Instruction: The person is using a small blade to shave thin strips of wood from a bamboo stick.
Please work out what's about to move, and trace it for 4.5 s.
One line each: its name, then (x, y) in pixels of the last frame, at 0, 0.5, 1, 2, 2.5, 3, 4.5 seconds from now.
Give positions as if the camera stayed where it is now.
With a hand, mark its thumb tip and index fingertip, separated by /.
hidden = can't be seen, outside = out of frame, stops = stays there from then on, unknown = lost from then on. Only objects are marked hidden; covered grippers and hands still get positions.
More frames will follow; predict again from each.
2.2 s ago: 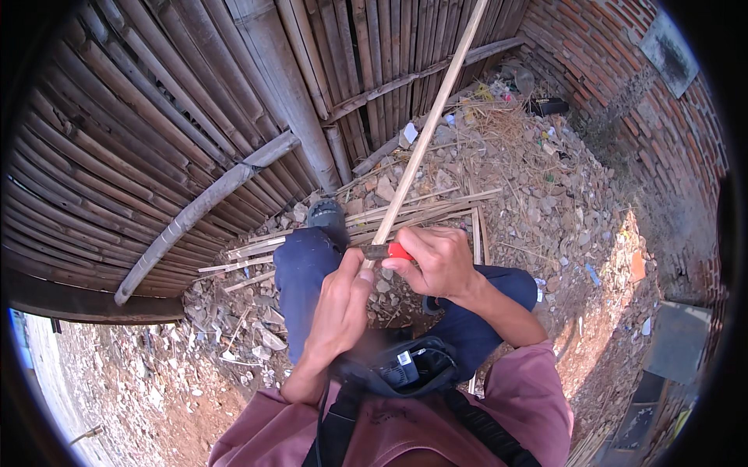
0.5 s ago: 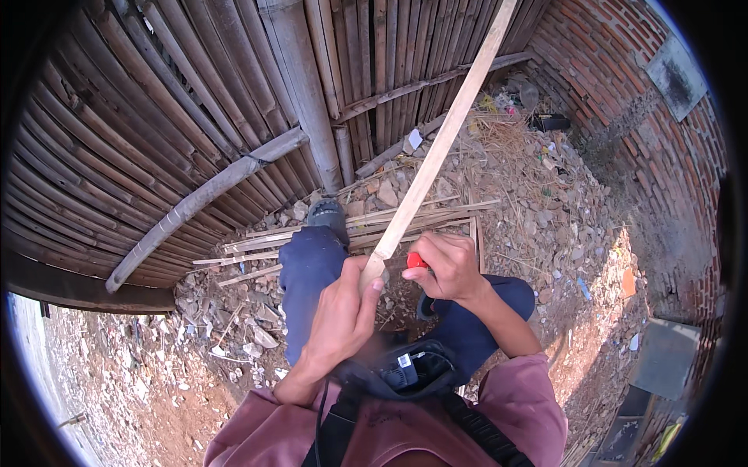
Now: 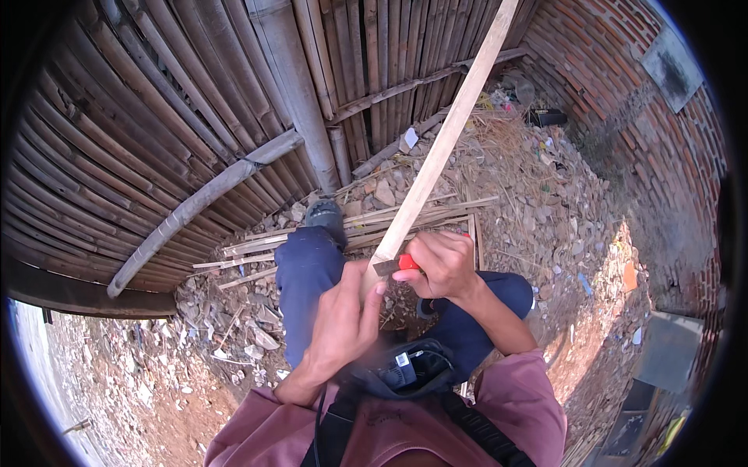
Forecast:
long pale bamboo strip: (435, 161) (420, 159) (437, 165) (421, 173) (432, 168) (444, 170) (424, 163)
red utility knife: (407, 263) (472, 220) (402, 272) (534, 179) (416, 253) (429, 244) (393, 267)
left hand: (381, 285)/(374, 266) (366, 281)/(360, 272) (377, 286)/(373, 274) (367, 299)/(357, 296) (377, 291)/(373, 287) (378, 298)/(373, 294) (363, 293)/(359, 284)
right hand: (386, 276)/(417, 256) (455, 227)/(469, 225) (384, 286)/(408, 268) (516, 177)/(514, 193) (394, 267)/(424, 251) (404, 254)/(437, 243) (377, 280)/(406, 266)

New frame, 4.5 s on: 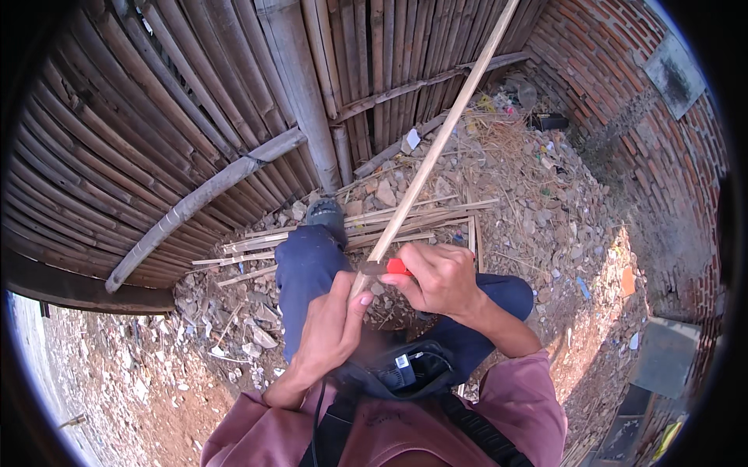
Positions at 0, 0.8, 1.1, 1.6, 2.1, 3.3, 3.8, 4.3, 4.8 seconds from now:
long pale bamboo strip: (429, 163) (425, 168) (431, 169) (425, 167) (419, 174) (436, 178) (445, 180) (450, 187) (445, 188)
red utility knife: (396, 266) (389, 275) (385, 283) (398, 262) (401, 287) (422, 279) (403, 285) (468, 242) (444, 240)
left hand: (365, 292)/(362, 283) (353, 291)/(357, 302) (363, 292)/(367, 302) (358, 294)/(357, 296) (364, 295)/(354, 287) (377, 303)/(359, 296) (385, 311)/(369, 299) (380, 319)/(367, 315) (377, 288)/(365, 274)
right hand: (379, 279)/(409, 266) (374, 287)/(397, 274) (371, 293)/(396, 280) (383, 267)/(410, 260) (381, 302)/(407, 284) (400, 293)/(424, 274) (386, 295)/(412, 278) (455, 251)/(459, 245) (406, 245)/(396, 231)

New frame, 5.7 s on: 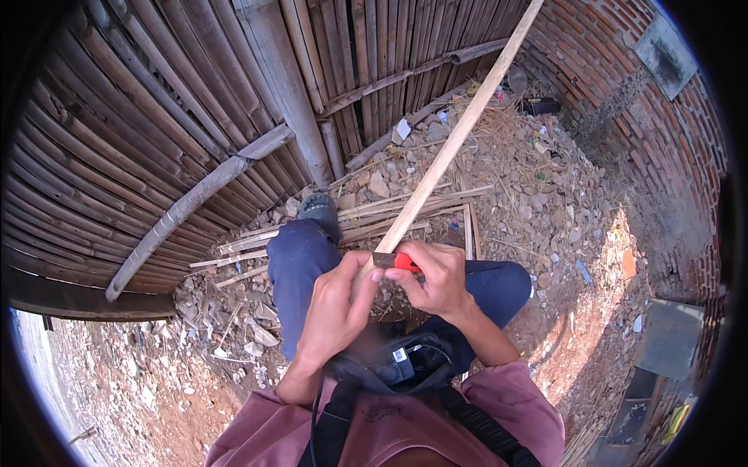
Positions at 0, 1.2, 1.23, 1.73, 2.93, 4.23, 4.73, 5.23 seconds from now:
long pale bamboo strip: (436, 172) (432, 176) (431, 176) (434, 183) (426, 192) (440, 206) (430, 205) (443, 194)
red utility knife: (404, 262) (412, 251) (412, 251) (409, 270) (463, 203) (523, 173) (451, 224) (445, 242)
left hand: (377, 272)/(375, 264) (375, 282)/(373, 265) (375, 283)/(373, 265) (379, 282)/(372, 259) (374, 282)/(364, 271) (370, 304)/(359, 293) (376, 291)/(359, 274) (387, 275)/(380, 256)
right hand: (381, 272)/(400, 258) (392, 259)/(410, 247) (395, 256)/(413, 244) (391, 277)/(410, 266) (441, 210)/(454, 220) (515, 174)/(502, 191) (421, 222)/(408, 208) (412, 241)/(408, 224)

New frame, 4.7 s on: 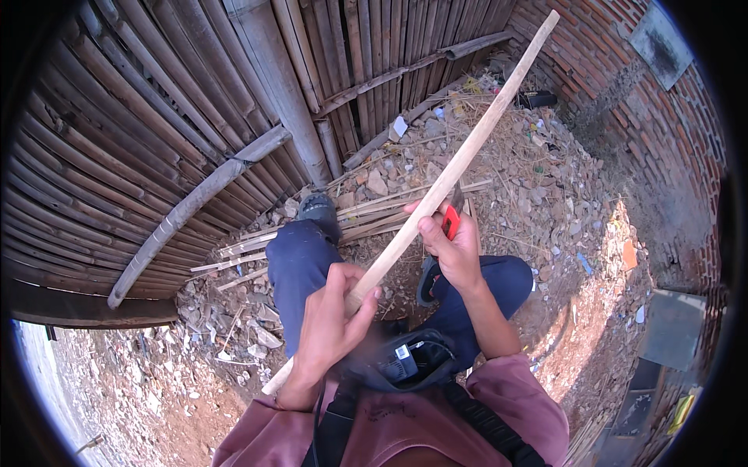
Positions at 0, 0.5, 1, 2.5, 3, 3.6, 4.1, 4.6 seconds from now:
long pale bamboo strip: (430, 202) (443, 190) (431, 178) (419, 210) (422, 198) (425, 200) (400, 172) (421, 188)
red utility knife: (451, 221) (446, 238) (403, 263) (524, 120) (475, 177) (478, 178) (405, 241) (445, 197)
left hand: (378, 289)/(360, 273) (389, 273)/(381, 255) (401, 276)/(389, 250) (356, 307)/(355, 302) (365, 284)/(354, 279) (383, 263)/(377, 255) (386, 259)/(373, 234) (395, 271)/(383, 253)
right hand: (421, 219)/(408, 205) (413, 238)/(408, 222) (384, 274)/(406, 259) (524, 116)/(503, 132) (465, 154)/(442, 154) (462, 176)/(448, 168) (387, 258)/(409, 235) (421, 207)/(441, 202)

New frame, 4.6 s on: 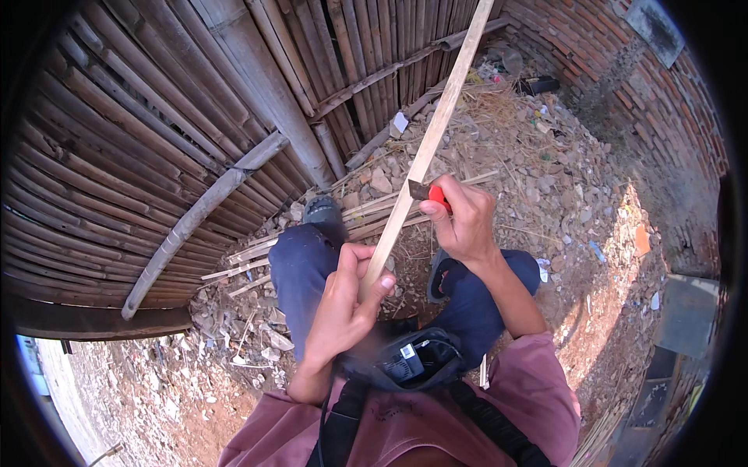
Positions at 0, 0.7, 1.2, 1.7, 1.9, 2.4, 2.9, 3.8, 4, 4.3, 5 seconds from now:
long pale bamboo strip: (411, 187) (399, 178) (417, 190) (395, 173) (399, 176) (401, 190) (406, 195) (397, 175) (409, 178) (403, 178) (410, 181)
red utility knife: (437, 195) (403, 232) (492, 134) (399, 236) (397, 236) (445, 172) (468, 168) (449, 195) (414, 217) (402, 225) (414, 226)
left hand: (390, 274)/(377, 256) (376, 263)/(359, 249) (370, 287)/(357, 277) (369, 265)/(352, 254) (373, 268)/(355, 255) (368, 281)/(352, 271) (361, 289)/(350, 278) (377, 243)/(371, 233) (386, 247)/(381, 236) (378, 249)/(377, 236) (374, 261)/(376, 251)
right hand: (411, 207)/(434, 200) (382, 248)/(413, 230) (474, 140)/(481, 151) (379, 253)/(403, 232) (376, 254)/(404, 233) (422, 181)/(441, 181) (458, 151)/(434, 141) (418, 203)/(418, 189) (392, 238)/(404, 205) (385, 239)/(404, 217) (396, 238)/(420, 220)

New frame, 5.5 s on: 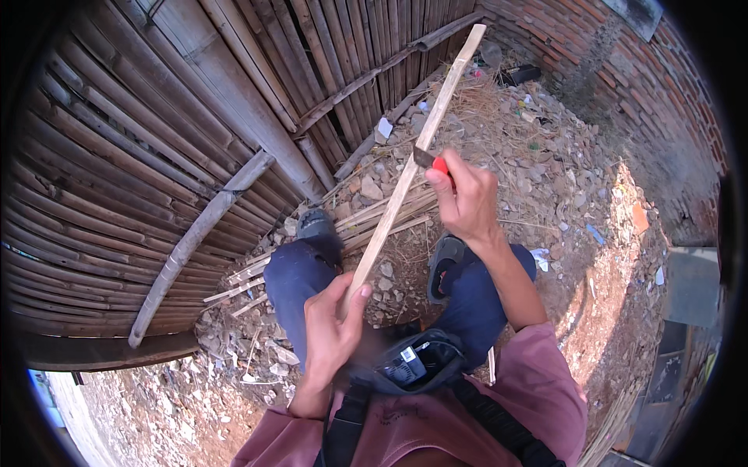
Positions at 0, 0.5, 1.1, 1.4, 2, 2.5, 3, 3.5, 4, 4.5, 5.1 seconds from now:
long pale bamboo strip: (394, 204) (383, 197) (384, 211) (376, 198) (376, 207) (382, 216) (407, 212) (372, 224) (264, 202) (207, 191) (372, 138)
red utility knife: (441, 166) (388, 240) (446, 159) (380, 248) (436, 159) (430, 185) (456, 185) (490, 166) (445, 190) (426, 205) (422, 204)
left hand: (365, 286)/(363, 277) (361, 279)/(353, 266) (359, 286)/(349, 276) (357, 276)/(345, 263) (357, 291)/(345, 279) (354, 283)/(362, 280) (374, 286)/(366, 263) (400, 316)/(403, 289) (252, 206)/(266, 184) (210, 198)/(213, 147) (395, 197)/(380, 139)
right hand: (414, 184)/(436, 182) (371, 259)/(396, 236) (423, 174)/(441, 175) (364, 262)/(390, 243) (417, 174)/(433, 178) (412, 180)/(389, 164) (437, 172)/(421, 171) (490, 134)/(473, 128) (424, 175)/(409, 179) (392, 223)/(379, 192) (377, 216)/(379, 206)

